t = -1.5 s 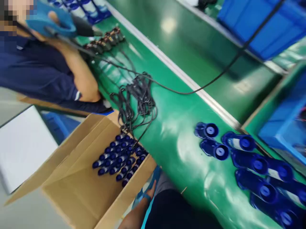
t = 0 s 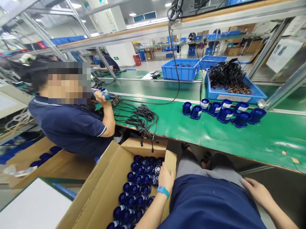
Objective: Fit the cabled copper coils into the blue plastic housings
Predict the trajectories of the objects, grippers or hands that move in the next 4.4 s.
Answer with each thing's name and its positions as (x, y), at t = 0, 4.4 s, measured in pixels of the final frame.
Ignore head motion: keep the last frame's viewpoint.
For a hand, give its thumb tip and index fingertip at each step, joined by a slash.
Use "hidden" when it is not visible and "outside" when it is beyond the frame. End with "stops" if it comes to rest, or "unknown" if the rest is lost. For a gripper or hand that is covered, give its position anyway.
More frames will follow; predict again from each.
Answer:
left hand: (170, 170)/(163, 162) (231, 165)/(231, 163)
right hand: (243, 178)/(243, 182) (253, 176)/(253, 181)

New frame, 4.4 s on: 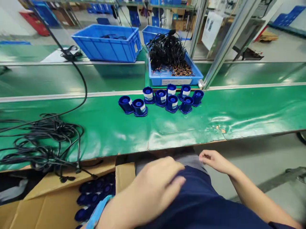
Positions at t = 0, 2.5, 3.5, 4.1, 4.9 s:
blue plastic housing: (197, 97) (207, 94) (202, 97) stops
left hand: (176, 179)/(178, 170) (150, 168)/(147, 166) (130, 132)/(123, 128) (141, 127)/(131, 121) (140, 128)/(131, 122)
right hand: (201, 159)/(202, 162) (195, 101)/(194, 95) (168, 117)/(169, 118) stops

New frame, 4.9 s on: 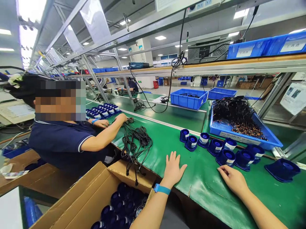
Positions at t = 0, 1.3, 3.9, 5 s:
left hand: (185, 165)/(180, 156) (183, 167)/(179, 157) outside/(208, 220) (213, 189)/(203, 210)

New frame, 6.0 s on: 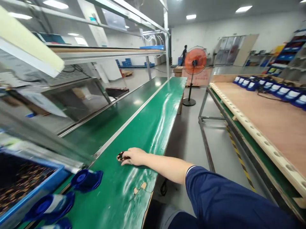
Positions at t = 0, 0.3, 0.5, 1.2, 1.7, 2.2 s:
blue plastic housing: (87, 181) (87, 181) (87, 181) (90, 177) (108, 215) (110, 209)
copper coil with black cable: (122, 157) (125, 157) (126, 157) (128, 157) (127, 156) (96, 202)
right hand: (120, 166)/(122, 160) (125, 165)/(121, 161) (131, 160)/(123, 159) (125, 167)/(122, 152) (124, 163)/(124, 153) (99, 217)/(94, 193)

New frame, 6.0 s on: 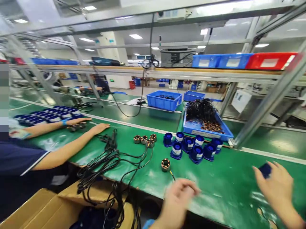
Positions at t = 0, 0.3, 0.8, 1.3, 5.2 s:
blue plastic housing: (265, 170) (275, 177) stops
blue plastic housing: (176, 150) (176, 150) (179, 155) (182, 165) (257, 169)
copper coil with black cable: (165, 165) (164, 166) (187, 172) (182, 160) hidden
copper coil with black cable: (153, 137) (153, 137) (153, 137) (153, 137) (169, 157)
left hand: (196, 192)/(203, 192) (161, 144)/(160, 142) (184, 159)/(176, 148) (186, 170)/(183, 159) outside
right hand: (251, 164)/(258, 157) (162, 178)/(165, 165) (188, 179)/(188, 177) (181, 160)/(182, 161) (166, 162)/(166, 154)

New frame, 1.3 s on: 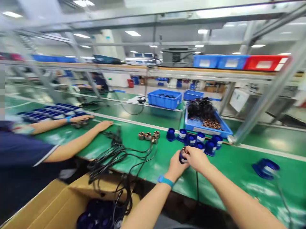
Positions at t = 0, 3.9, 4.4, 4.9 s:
blue plastic housing: (184, 157) (251, 158) stops
copper coil with black cable: (156, 135) (172, 150) (188, 154) (207, 139)
left hand: (188, 161)/(185, 151) outside (194, 185)/(192, 196) (223, 215)/(209, 214)
right hand: (184, 152)/(184, 153) (169, 154)/(168, 148) (181, 160)/(181, 157) (199, 143)/(201, 133)

